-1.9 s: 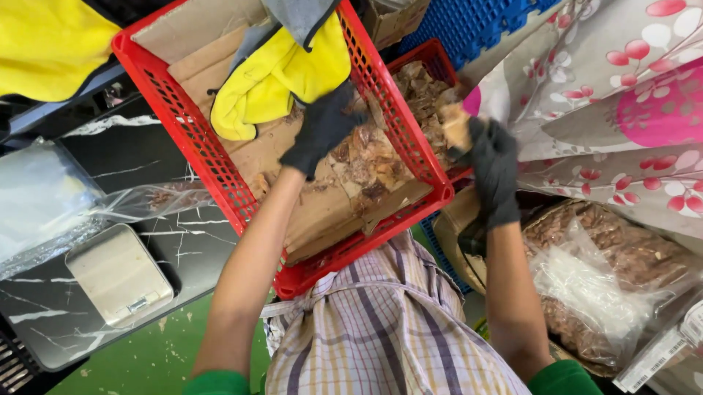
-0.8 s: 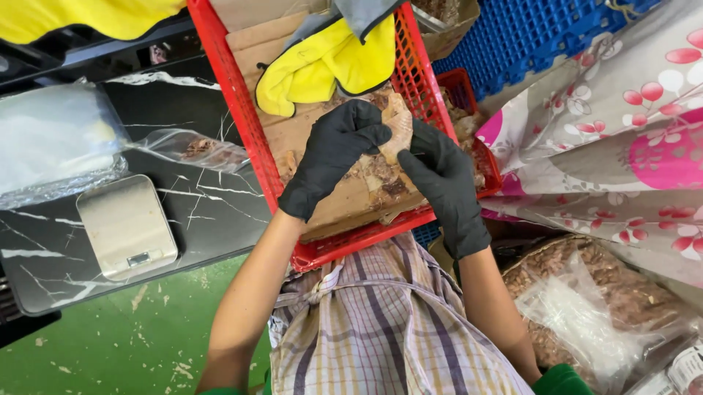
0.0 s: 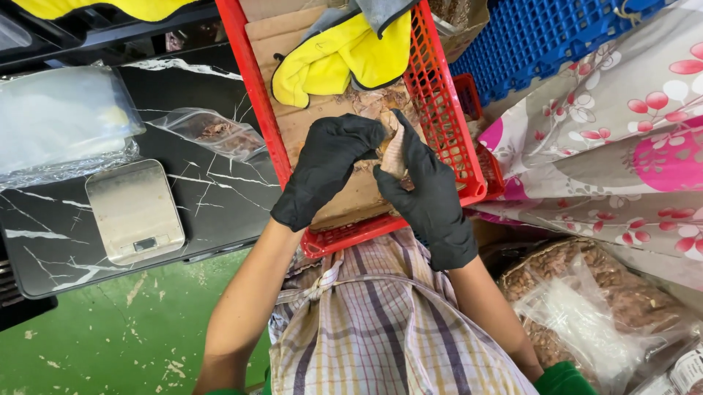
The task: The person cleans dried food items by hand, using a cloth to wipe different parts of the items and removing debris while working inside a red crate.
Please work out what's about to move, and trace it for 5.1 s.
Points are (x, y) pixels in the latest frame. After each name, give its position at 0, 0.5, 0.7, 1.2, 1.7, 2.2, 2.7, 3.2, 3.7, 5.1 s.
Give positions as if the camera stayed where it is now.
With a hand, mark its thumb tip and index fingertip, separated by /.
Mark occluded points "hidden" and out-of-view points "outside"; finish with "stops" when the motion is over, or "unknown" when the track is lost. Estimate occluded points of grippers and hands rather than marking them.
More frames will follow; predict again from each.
broad pale dried squid: (392, 145) (406, 146) (407, 147) (398, 132) (401, 117) (387, 127) (384, 127) (368, 139) (388, 150) (377, 158)
left hand: (381, 133)/(385, 130) (377, 143)/(380, 130) (380, 144)/(383, 128) (394, 148)/(377, 130) (396, 126)/(383, 105) (383, 136)/(381, 108) (384, 130)/(370, 105) (354, 130)/(354, 119) (381, 160)/(373, 134) (358, 135)/(363, 140)
right hand: (373, 172)/(400, 119) (424, 145)/(416, 131) (423, 142)/(422, 135) (391, 137)/(398, 116) (404, 136)/(414, 129) (373, 136)/(374, 114) (367, 146)/(369, 134) (359, 145)/(367, 137) (386, 134)/(397, 153) (398, 157)/(394, 153)

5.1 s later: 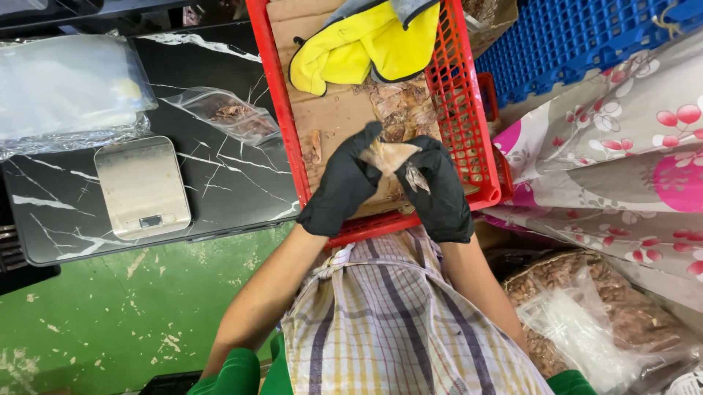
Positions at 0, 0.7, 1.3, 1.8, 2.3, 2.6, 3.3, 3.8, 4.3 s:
yellow and grey cloth: (368, 42) (368, 42) (373, 25) (347, 35) (348, 47) (348, 53) (368, 48) (359, 36) outside
broad pale dried squid: (391, 157) (369, 128) (363, 114) (375, 117) (387, 120) (395, 122) (348, 89) (374, 120) (391, 149)
left hand: (372, 131)/(378, 137) (374, 120)/(346, 99) (360, 128)/(351, 108) (363, 91)/(367, 83) (352, 99)/(362, 83) (381, 119)/(383, 99) (350, 81)/(341, 66) (375, 131)/(370, 114) (390, 152)/(382, 138)
right hand: (414, 159)/(409, 154) (398, 67)/(420, 61) (399, 46)/(404, 54) (366, 32)/(377, 51) (364, 44)/(370, 63) (393, 9)/(394, 27) (408, 68)/(403, 60) (357, 6)/(356, 4) (351, 11)/outside

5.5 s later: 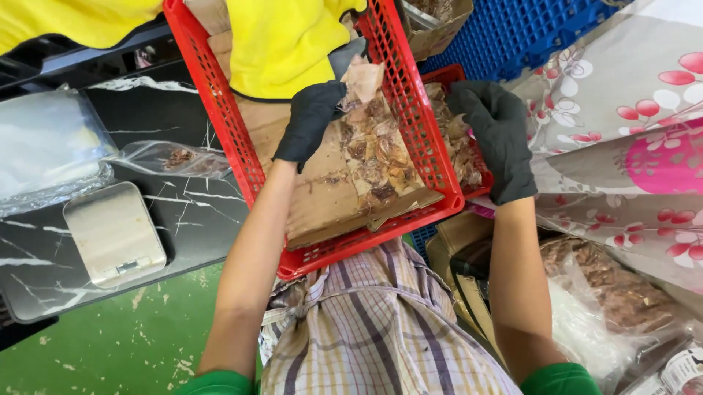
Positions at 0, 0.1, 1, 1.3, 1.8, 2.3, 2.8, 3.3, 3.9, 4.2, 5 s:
broad pale dried squid: (364, 79) (368, 86) (352, 105) (356, 107) (365, 107) (370, 107) (365, 113) (488, 106) hidden hidden hidden
pinkish white triangular dried squid: hidden hidden (319, 135) (320, 137) (295, 122) (329, 136) (344, 137) (484, 115) hidden hidden hidden
rounded peach dried squid: hidden hidden hidden hidden hidden hidden hidden hidden (366, 106) (371, 120) (417, 121)
left hand: (347, 101)/(343, 85) (350, 109)/(347, 89) (293, 122)/(309, 120) (277, 121)/(306, 125) (296, 132)/(289, 114) (319, 164)/(288, 102) (320, 167)/(301, 106) (351, 114)/(340, 96) (363, 119)/(360, 126) (365, 125)/(363, 118) (359, 117)/(354, 115)
right hand: (460, 92)/(453, 87) (448, 94)/(440, 88) (364, 127)/(367, 118) (367, 128)/(370, 117) (383, 126)/(387, 118) (386, 129)/(386, 124) (384, 136)/(377, 131) (501, 115)/(507, 120) (422, 111)/(418, 105) (396, 105)/(388, 108) (430, 132)/(438, 105)

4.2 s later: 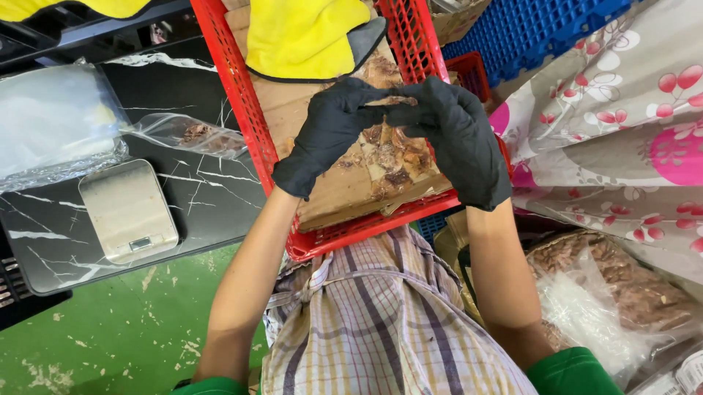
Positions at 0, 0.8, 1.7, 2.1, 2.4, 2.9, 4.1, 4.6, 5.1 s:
rounded peach dried squid: (389, 101) (436, 103) (518, 102) hidden hidden hidden hidden hidden hidden
small whitish dried squid: hidden (376, 92) (513, 104) hidden hidden hidden hidden hidden hidden
small curled beige dried squid: hidden hidden hidden (414, 118) (420, 110) (448, 125) hidden hidden hidden
flat golden dried squid: hidden hidden hidden hidden hidden hidden (396, 131) (384, 138) (507, 111)
narrow orange dried squid: hidden hidden hidden hidden hidden hidden (368, 149) (347, 110) (369, 106)
left hand: (381, 107)/(379, 100) (373, 101)/(369, 98) (374, 126)/(378, 104) (404, 112)/(409, 108) (410, 110)/(411, 104) (416, 161)/(416, 148) (354, 142)/(361, 121) (338, 143)/(335, 124) (376, 117)/(378, 90)
right hand: (417, 82)/(408, 86) (449, 113)/(458, 86) (524, 108)/(534, 106) (512, 107)/(507, 99) (425, 112)/(430, 103) (448, 116)/(448, 107) (416, 112)/(383, 116) (418, 107)/(366, 109) (504, 108)/(506, 93)

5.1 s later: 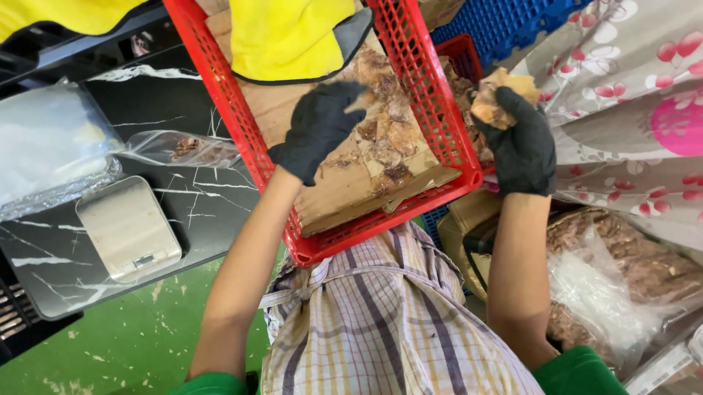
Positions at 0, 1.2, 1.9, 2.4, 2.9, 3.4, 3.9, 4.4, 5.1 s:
narrow orange dried squid: (360, 102) (381, 115) (520, 88) hidden hidden hidden hidden hidden hidden
orange dried squid with purple end: hidden hidden hidden (385, 120) (376, 128) (401, 137) (458, 113) hidden hidden
left hand: (368, 113)/(368, 85) (362, 120)/(366, 107) (372, 129)/(372, 109) (380, 122)/(376, 120) (363, 184)/(364, 155) (367, 136)/(361, 106) (374, 140)/(372, 137) (368, 140)/(366, 131) (349, 141)/(347, 131)
right hand: (499, 93)/(500, 77) (396, 105)/(397, 103) (514, 88)/(512, 95) (494, 109)/(491, 112) (397, 138)/(426, 89) (420, 146)/(444, 94) (471, 129)/(498, 80) (481, 99)/(485, 83) (399, 123)/(365, 102)

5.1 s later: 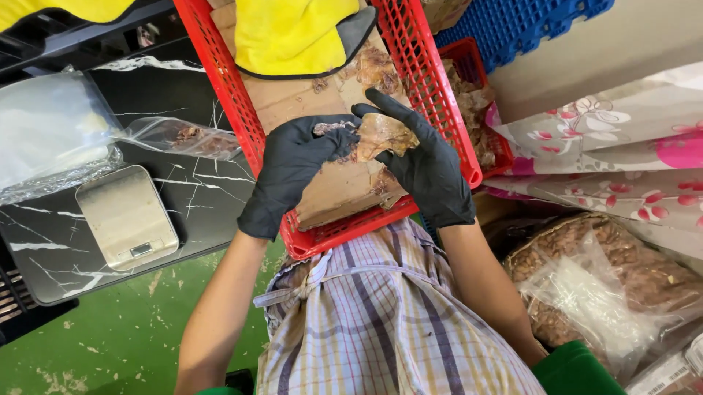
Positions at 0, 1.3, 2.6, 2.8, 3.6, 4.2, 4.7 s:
yellow and grey cloth: (300, 34) outside (324, 57) (318, 74) (344, 106) (331, 119) (327, 132)
tan dried squid with tentacles: (381, 135) (289, 81) (307, 96) (310, 99) (293, 80) (297, 112) (297, 98)
left hand: (355, 136)/(354, 125) (294, 92)/(285, 70) (296, 85)/(300, 67) (312, 107)/(314, 89) (282, 88)/(286, 68) (286, 102)/(278, 84) (265, 98)/(262, 71)
right hand: (406, 117)/(373, 96) (327, 17)/outside (302, 57)/(305, 55) (318, 19)/(325, 28) (287, 115)/(292, 103) (307, 71)/(309, 70) (331, 79)/(329, 69)

